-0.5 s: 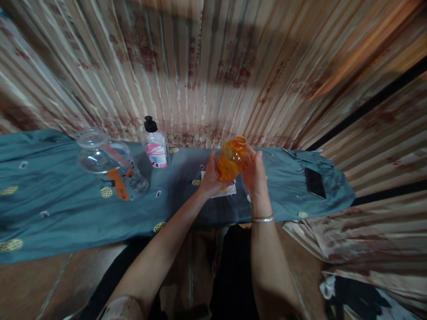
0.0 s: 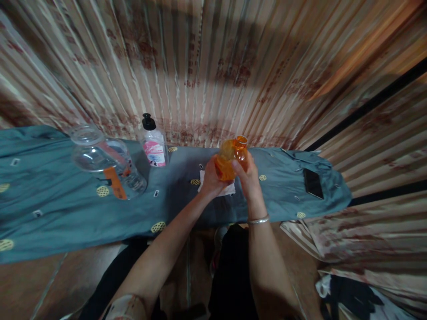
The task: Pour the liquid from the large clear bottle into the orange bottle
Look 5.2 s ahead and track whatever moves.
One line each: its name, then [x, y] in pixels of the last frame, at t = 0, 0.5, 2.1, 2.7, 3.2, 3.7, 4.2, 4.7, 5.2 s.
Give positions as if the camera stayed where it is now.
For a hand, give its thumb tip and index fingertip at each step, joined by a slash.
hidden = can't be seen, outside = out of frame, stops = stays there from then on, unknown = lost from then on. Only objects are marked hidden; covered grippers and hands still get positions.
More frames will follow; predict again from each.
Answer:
large clear bottle with orange label: [109, 164] [109, 164] [113, 169] [121, 161] [141, 164] [149, 163] [160, 167] [166, 169] [161, 157]
orange translucent bottle: [232, 159] [232, 161] [230, 163] [231, 163] [230, 163] [226, 163] [225, 162] [225, 162] [221, 160]
right hand: [231, 159]/[235, 146] [226, 163]/[233, 154] [218, 175]/[229, 160] [217, 174]/[230, 161] [215, 173]/[227, 164] [212, 171]/[224, 162] [212, 171]/[225, 162] [211, 171]/[225, 162] [209, 171]/[220, 162]

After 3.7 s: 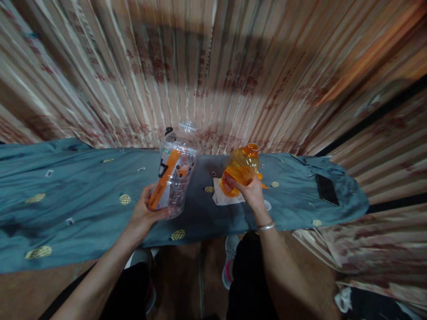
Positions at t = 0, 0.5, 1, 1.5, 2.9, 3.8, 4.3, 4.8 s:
large clear bottle with orange label: [175, 172] [185, 176] [191, 178] [186, 167] [183, 162] [179, 156] stops
orange translucent bottle: [241, 170] [240, 169] [239, 169] [236, 167] stops
left hand: [176, 208]/[162, 187] [175, 209]/[161, 187] [172, 195]/[170, 183] [161, 182]/[163, 174] [144, 167]/[150, 161] [140, 157]/[136, 142] [139, 154]/[135, 136] [141, 155]/[132, 131]

